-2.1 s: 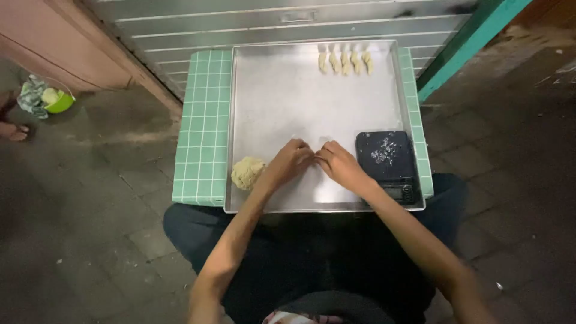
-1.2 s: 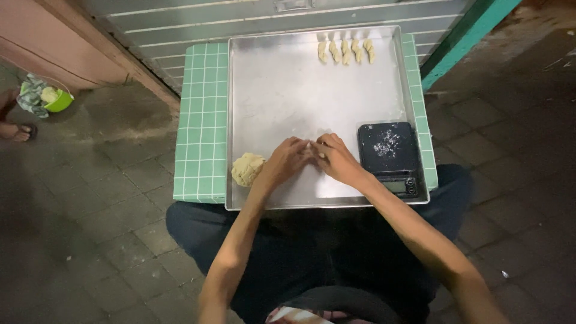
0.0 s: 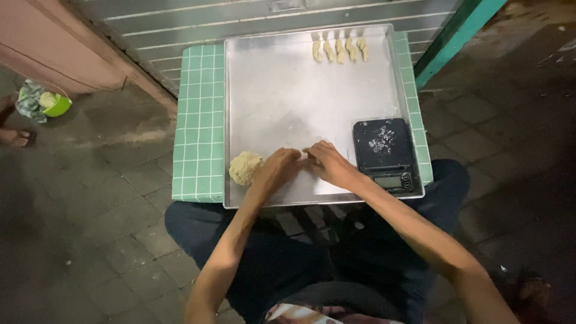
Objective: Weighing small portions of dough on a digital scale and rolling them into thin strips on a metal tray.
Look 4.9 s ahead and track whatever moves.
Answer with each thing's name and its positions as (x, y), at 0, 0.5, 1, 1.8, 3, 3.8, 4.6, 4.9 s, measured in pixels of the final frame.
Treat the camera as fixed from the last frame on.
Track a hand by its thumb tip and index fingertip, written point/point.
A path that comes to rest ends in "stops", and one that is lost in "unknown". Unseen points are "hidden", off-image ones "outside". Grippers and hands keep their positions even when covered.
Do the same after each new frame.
thin dough strip: (303, 157) (308, 160) (303, 161) hidden (311, 170) (311, 154) (314, 162) (314, 161)
left hand: (301, 163)/(301, 158) (302, 169)/(306, 165) (300, 167)/(303, 167) (303, 162)/(303, 162) (307, 174)/(308, 177) (308, 158)/(305, 160) (311, 164)/(312, 167) (311, 166)/(310, 162)
right hand: (311, 166)/(306, 158) (310, 164)/(312, 165) (308, 165)/(307, 166) (303, 158)/(305, 157) (313, 176)/(316, 177) (313, 158)/(317, 162) (316, 162)/(319, 166) (317, 164)/(316, 159)

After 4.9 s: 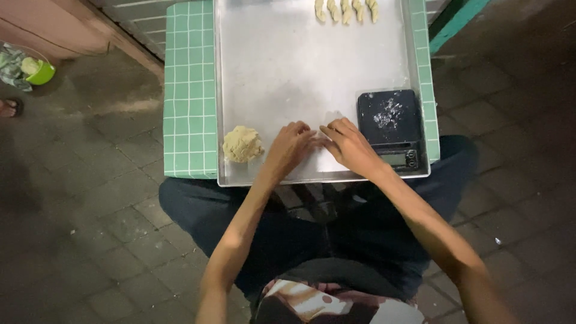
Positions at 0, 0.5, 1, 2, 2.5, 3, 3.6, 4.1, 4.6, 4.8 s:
thin dough strip: (319, 137) (319, 147) (320, 148) (326, 137) (321, 136) (310, 137) (303, 138) stops
left hand: (315, 142)/(314, 138) (315, 150)/(314, 152) (320, 153)/(317, 149) (321, 141)/(322, 140) (315, 142)/(314, 142) (311, 142)/(310, 142) (300, 143)/(299, 141) (294, 143)/(293, 142) (296, 140)/(296, 140) (297, 138)/(298, 134)
right hand: (323, 141)/(322, 135) (326, 149)/(324, 152) (326, 153)/(324, 150) (330, 140)/(329, 141) (327, 138)/(327, 139) (313, 142)/(314, 140) (307, 140)/(308, 140) (307, 140)/(305, 138) stops

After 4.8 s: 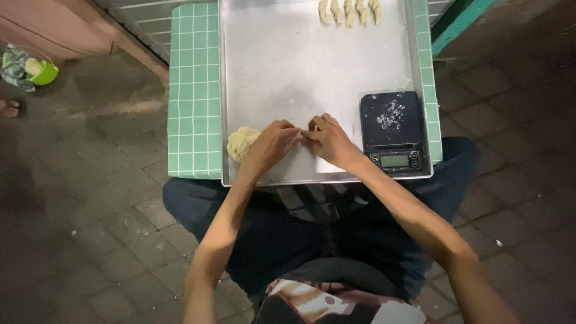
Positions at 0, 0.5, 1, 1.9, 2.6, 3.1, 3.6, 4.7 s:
thin dough strip: (301, 135) (302, 139) (304, 139) (316, 139) (316, 138) (322, 141) (329, 141) (329, 145)
left hand: (299, 139)/(299, 135) (299, 143)/(299, 140) (303, 151)/(299, 139) (310, 141)/(310, 137) (313, 142)/(310, 138) (316, 145)/(316, 143) (323, 144)/(324, 142) (321, 158)/(318, 155)
right hand: (311, 142)/(305, 137) (312, 146)/(307, 143) (311, 148)/(308, 149) (323, 139)/(321, 137) (326, 140)/(321, 139) (329, 142)/(327, 143) (334, 144)/(332, 142) (337, 150)/(343, 154)

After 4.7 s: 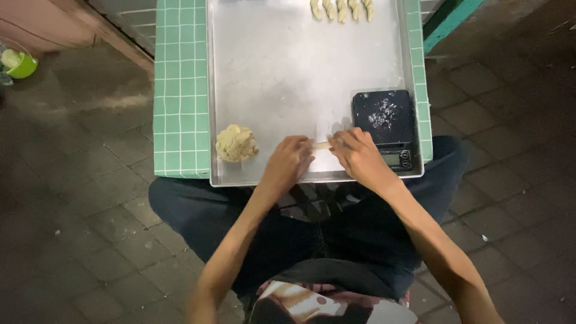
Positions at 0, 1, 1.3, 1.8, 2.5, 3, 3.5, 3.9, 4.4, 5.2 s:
thin dough strip: (321, 145) hidden hidden hidden hidden hidden (323, 128) (322, 129) (319, 129) (307, 130)
left hand: (313, 157)/(310, 154) (311, 72)/(305, 42) (313, 87)/(314, 59) (318, 161)/(321, 129) (316, 85)/(311, 58) (310, 144)/(316, 114) (317, 134)/(318, 127) (318, 131)/(319, 132) (312, 132)/(313, 133) (302, 135)/(299, 131)
right hand: (330, 150)/(336, 153) (294, 63)/(306, 36) (300, 83)/(313, 51) (301, 157)/(317, 126) (302, 77)/(315, 49) (306, 144)/(319, 111) (333, 135)/(329, 124) (327, 128)/(325, 130) (321, 129)/(321, 130) (312, 134)/(312, 129)

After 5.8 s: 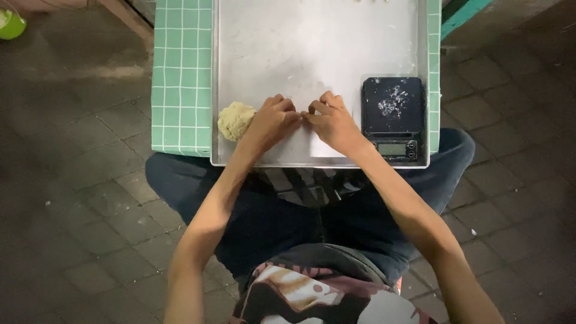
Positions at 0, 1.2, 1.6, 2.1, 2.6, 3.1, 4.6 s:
thin dough strip: (303, 116) (290, 119) (291, 116) (294, 120) (298, 122) (304, 121) (322, 118)
left hand: (299, 122)/(297, 121) (278, 111)/(275, 122) (279, 112)/(276, 123) (292, 122)/(283, 125) (294, 118)/(289, 125) (302, 124)/(299, 126) (315, 121)/(316, 116)
right hand: (307, 121)/(304, 120) (294, 122)/(294, 120) (293, 120)/(294, 117) (296, 121)/(298, 123) (301, 123)/(304, 124) (307, 122)/(306, 125) (326, 123)/(324, 117)

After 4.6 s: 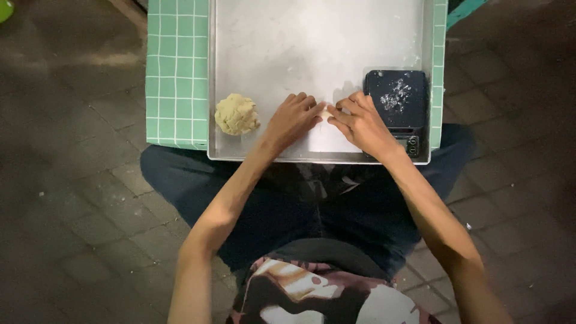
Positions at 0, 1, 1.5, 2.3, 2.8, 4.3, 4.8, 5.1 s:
thin dough strip: (325, 113) (332, 115) (304, 92) (309, 106) (313, 90) (307, 64) (308, 79) (312, 105)
left hand: (318, 116)/(319, 111) (321, 113)/(319, 101) (253, 103)/(253, 98) (254, 105)/(256, 104) (257, 105)/(260, 106) (255, 107)/(256, 106) (255, 104)/(255, 107) (269, 109)/(266, 109)
right hand: (330, 118)/(328, 112) (343, 118)/(340, 109) (293, 96)/(313, 70) (302, 134)/(317, 102) (281, 99)/(306, 70) (260, 51)/(281, 18) (264, 90)/(278, 54) (280, 151)/(288, 119)

